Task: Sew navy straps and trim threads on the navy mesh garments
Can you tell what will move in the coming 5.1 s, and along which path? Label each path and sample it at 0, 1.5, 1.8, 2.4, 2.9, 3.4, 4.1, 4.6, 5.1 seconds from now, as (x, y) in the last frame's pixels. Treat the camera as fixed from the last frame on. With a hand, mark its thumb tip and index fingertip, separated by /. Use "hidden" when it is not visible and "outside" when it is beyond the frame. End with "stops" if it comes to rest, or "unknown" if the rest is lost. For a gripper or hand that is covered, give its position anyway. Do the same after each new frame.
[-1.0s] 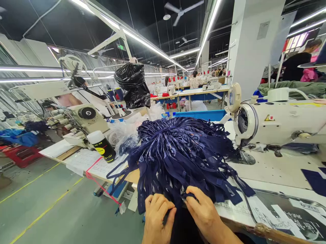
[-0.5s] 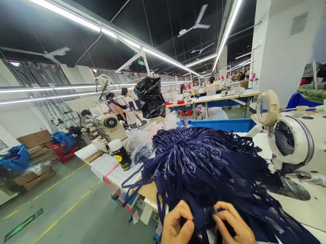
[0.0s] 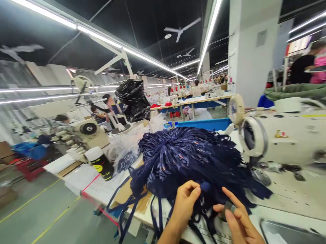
bundle of navy mesh garments: (187, 166) (188, 170) (187, 170) (186, 171) (185, 171) (186, 171) (186, 171) (186, 172) (188, 175)
small metal thread snips: hidden (200, 226) (203, 219) (215, 231) (196, 226) (199, 234) (194, 224) (191, 218) (201, 224)
left hand: (202, 188)/(201, 193) (189, 227)/(193, 224) (189, 224)/(192, 229) (184, 224)/(186, 220) (182, 234)/(183, 215) (181, 229)/(181, 216) (177, 228)/(180, 237) (179, 227)/(181, 234) (172, 220)/(175, 220)

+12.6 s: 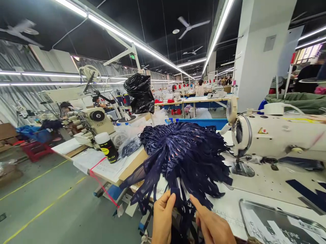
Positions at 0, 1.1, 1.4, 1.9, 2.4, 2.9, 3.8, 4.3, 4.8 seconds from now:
left hand: (177, 194)/(177, 200) (173, 196)/(174, 198) (170, 194)/(171, 197) (172, 195)/(173, 199) (172, 195)/(174, 198) (172, 196)/(173, 198) (171, 195)/(172, 203) stops
right hand: (202, 220)/(192, 201) (187, 211)/(177, 191) (186, 212)/(177, 193) (186, 212)/(177, 194) (186, 211)/(176, 193) (187, 212)/(177, 193) (184, 209)/(175, 193) (185, 211)/(177, 193) (186, 213)/(175, 196)

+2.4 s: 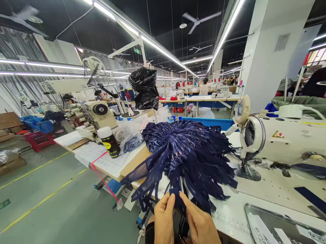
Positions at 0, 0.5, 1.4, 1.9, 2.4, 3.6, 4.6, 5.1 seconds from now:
left hand: (175, 195)/(177, 198) (175, 195)/(176, 197) (175, 195)/(175, 203) (175, 195)/(173, 206) (175, 196)/(173, 205) (173, 197)/(175, 205) (172, 197)/(174, 204) (173, 199)/(174, 208)

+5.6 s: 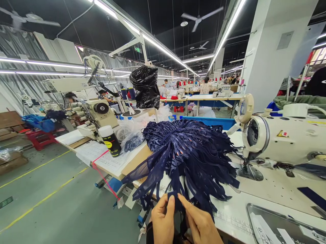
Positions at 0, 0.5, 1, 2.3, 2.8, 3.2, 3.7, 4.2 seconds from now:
left hand: (174, 198)/(176, 204) (174, 198)/(175, 206) (174, 195)/(174, 204) (174, 198)/(176, 201) (176, 199)/(178, 197) (176, 200)/(178, 196) (178, 200)/(180, 207) (178, 197)/(181, 209)

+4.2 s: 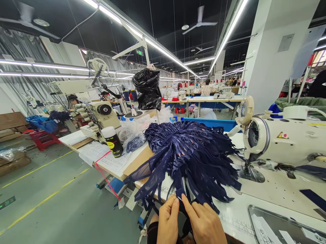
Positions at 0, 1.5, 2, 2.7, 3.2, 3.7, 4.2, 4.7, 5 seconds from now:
small metal thread snips: (181, 200) (193, 207) hidden hidden hidden hidden hidden hidden hidden
left hand: (180, 197)/(182, 209) (191, 208)/(186, 223) (196, 224)/(183, 233) (175, 188)/(175, 201) (179, 189)/(177, 204) (181, 191)/(181, 205) (179, 189)/(179, 204) (181, 191)/(183, 201) (180, 190)/(182, 202)

